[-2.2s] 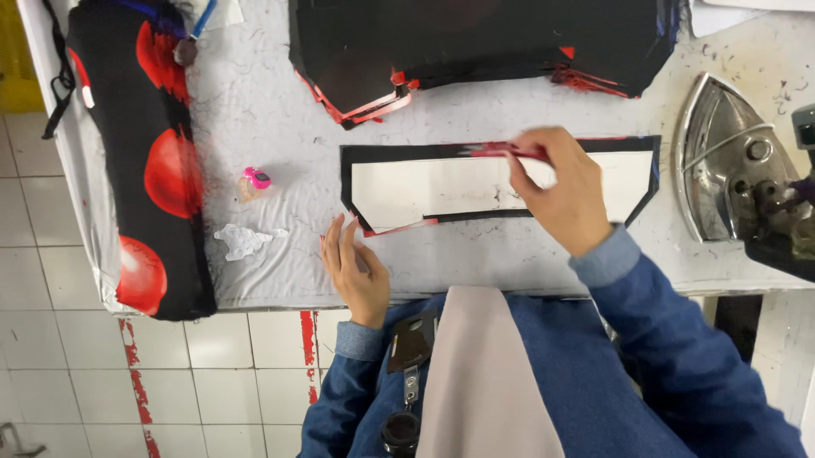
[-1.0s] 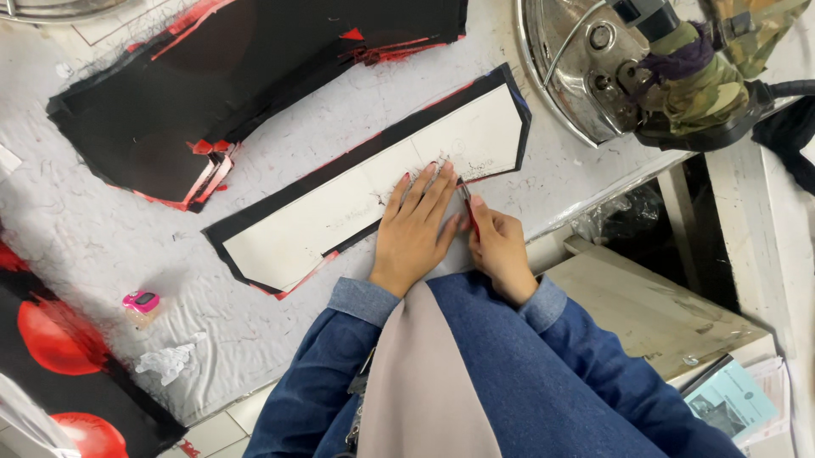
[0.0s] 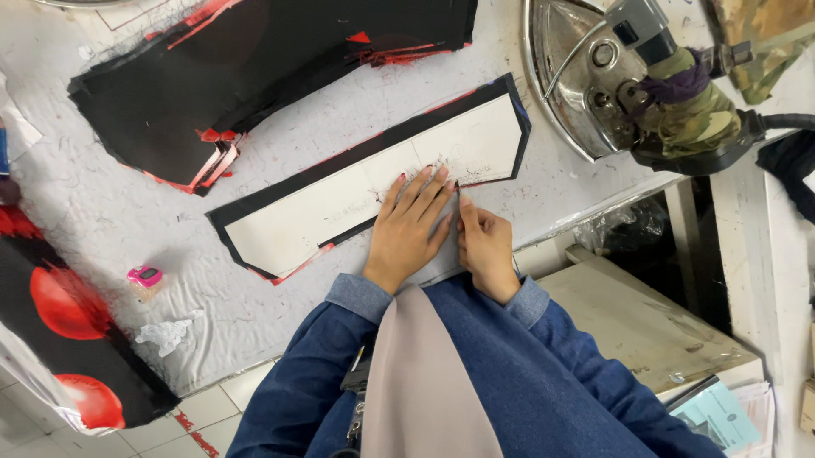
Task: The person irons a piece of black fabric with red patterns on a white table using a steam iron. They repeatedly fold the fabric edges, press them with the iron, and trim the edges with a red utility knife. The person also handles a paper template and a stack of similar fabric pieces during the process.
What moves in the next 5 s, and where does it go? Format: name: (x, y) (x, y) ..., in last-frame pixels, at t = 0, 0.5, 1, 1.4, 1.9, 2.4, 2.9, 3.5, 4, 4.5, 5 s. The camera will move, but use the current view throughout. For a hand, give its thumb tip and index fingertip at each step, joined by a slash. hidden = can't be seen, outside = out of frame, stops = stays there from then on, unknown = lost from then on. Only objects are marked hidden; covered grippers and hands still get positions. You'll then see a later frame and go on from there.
red thread snips: (458, 198) (472, 213) (360, 267) (338, 260) (337, 258) (334, 254) (348, 276) (331, 149) stops
steam iron with camouflage-wrapped handle: (637, 89) (637, 89) (637, 89) (637, 89) (637, 89) (637, 89) (637, 89) (637, 89) (637, 89) (637, 89) (604, 138)
left hand: (453, 212)/(454, 181) (382, 243)/(390, 216) (315, 277)/(305, 249) (320, 272)/(306, 248) (317, 273)/(303, 248) (320, 272)/(304, 247) (319, 272)/(306, 248) (315, 273)/(307, 253) (428, 218)/(411, 196) (431, 188)/(426, 198) (431, 188)/(427, 197)
right hand: (466, 199)/(459, 229) (472, 218)/(462, 246) (354, 262)/(356, 292) (331, 262)/(330, 294) (330, 259)/(333, 293) (324, 258)/(329, 290) (335, 263)/(338, 294) (472, 191)/(466, 184) (456, 180)/(459, 182) (564, 77)/(601, 22) (603, 178)/(586, 148)

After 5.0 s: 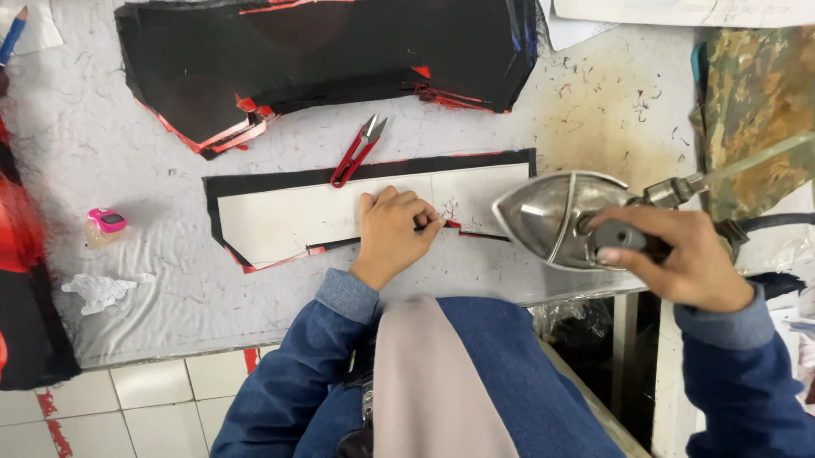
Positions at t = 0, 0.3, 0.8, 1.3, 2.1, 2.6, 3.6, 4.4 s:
steam iron with camouflage-wrapped handle: (599, 226) (537, 256) (524, 250) (535, 245) (484, 250) (451, 247) (413, 265) (339, 262)
left hand: (437, 220)/(432, 227) (433, 216)/(430, 221) (396, 231)/(391, 230) (400, 227)/(390, 231) (355, 239)/(352, 237) (332, 243)/(331, 225) (310, 239)/(307, 236) (231, 237)/(234, 218)
right hand: (608, 256)/(597, 226) (498, 289)/(497, 253) (477, 275)/(485, 244) (519, 270)/(516, 233) (438, 279)/(445, 247) (399, 285)/(410, 251) (378, 303)/(383, 269) (303, 285)/(317, 248)

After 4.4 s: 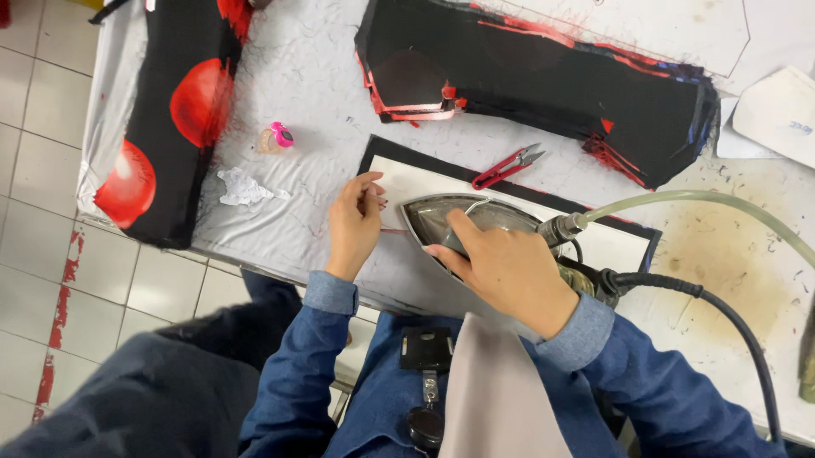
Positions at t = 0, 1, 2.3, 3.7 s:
steam iron with camouflage-wrapped handle: (497, 244) (753, 289) stops
white paper template: (503, 212) (489, 214) (490, 268) (490, 268)
black and red fabric piece: (509, 190) (515, 187) (505, 211) (538, 75)
black and red fabric piece: (172, 108) (172, 108) (172, 108) (171, 79)
left hand: (371, 190)/(380, 176) (480, 188)/(473, 151) (399, 169)/(394, 168) (177, 170)/(176, 173)
right hand: (439, 253)/(459, 229) (567, 232)/(576, 213) (584, 230)/(604, 195) (523, 181)/(528, 171)

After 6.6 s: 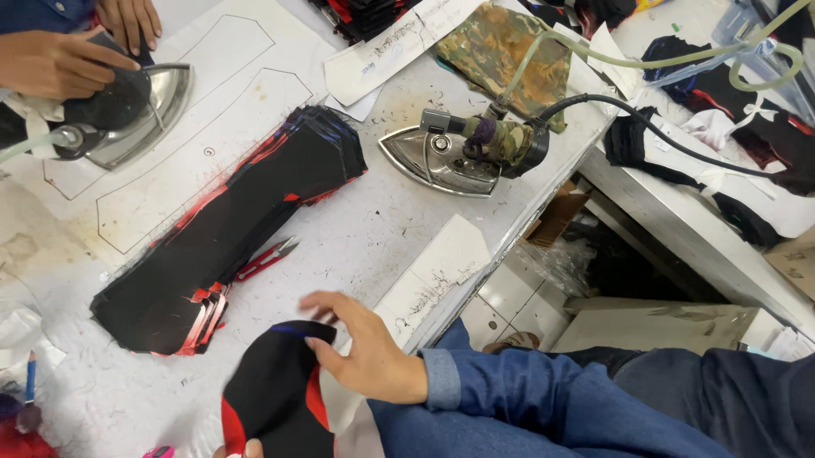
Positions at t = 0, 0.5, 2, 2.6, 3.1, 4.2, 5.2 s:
black and red fabric piece: (274, 394) (320, 437) (293, 455) outside outside outside outside
small white sticker label: hidden (301, 422) hidden (292, 432) (282, 430) outside outside
right hand: (304, 348)/(297, 317) (303, 416)/(317, 403) (298, 404)/(289, 408) (295, 419)/(283, 422) (298, 444)/(269, 428) outside outside

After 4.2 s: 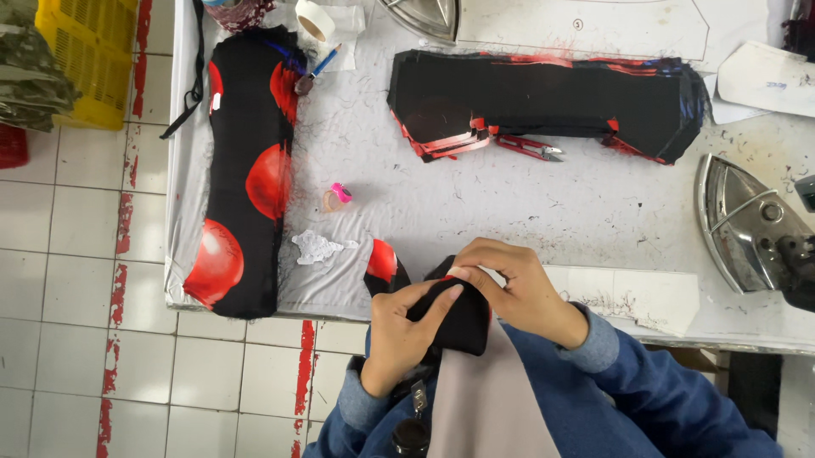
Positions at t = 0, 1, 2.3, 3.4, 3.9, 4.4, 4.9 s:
black and red fabric piece: (446, 312) (383, 348) (411, 340) (532, 198) (525, 222) (521, 220) (529, 218)
small white sticker label: (456, 272) (402, 309) (327, 249) hidden hidden hidden hidden
left hand: (459, 296)/(456, 292) (402, 355)/(400, 353) (399, 342)/(394, 315) (410, 225)/(432, 222) (422, 196)/(400, 197) (407, 194)/(399, 203) (395, 211)/(387, 220)
right hand: (459, 268)/(449, 276) (379, 297)/(355, 315) (331, 249)/(334, 248) (676, 242)/(661, 236) (655, 221)/(670, 227) (653, 219)/(657, 240) (664, 286)/(702, 291)

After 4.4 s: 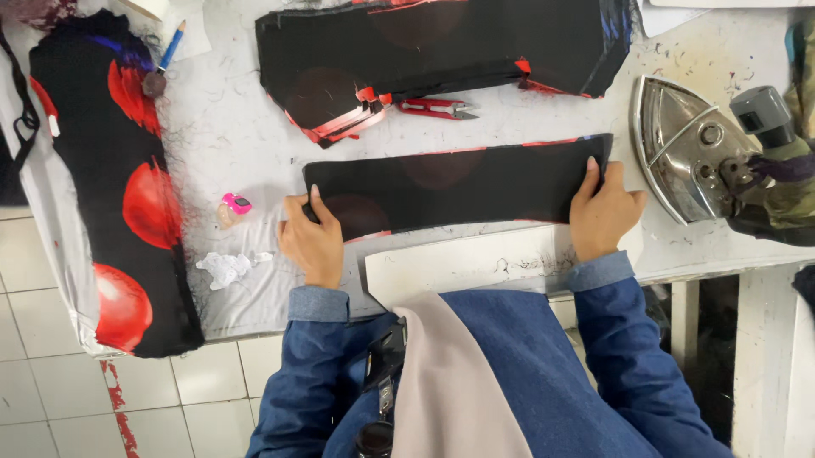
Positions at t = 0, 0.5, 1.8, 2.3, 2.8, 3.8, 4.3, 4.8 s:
white paper template: (500, 260) (509, 261) (457, 191) (458, 190) (459, 188) (454, 198) stops
black and red fabric piece: (455, 187) (454, 192) (457, 159) stops
left hand: (316, 191)/(310, 203) (303, 216)/(298, 227) (339, 192)/(325, 207) (339, 192)/(324, 207) (339, 193)/(324, 208) (320, 198)/(314, 211) (322, 195)/(302, 191) (307, 190)/(307, 200)
right hand: (592, 161)/(599, 183) (609, 233)/(648, 230) (575, 171)/(599, 178) (569, 176)/(599, 179) (581, 223)/(581, 206) stops

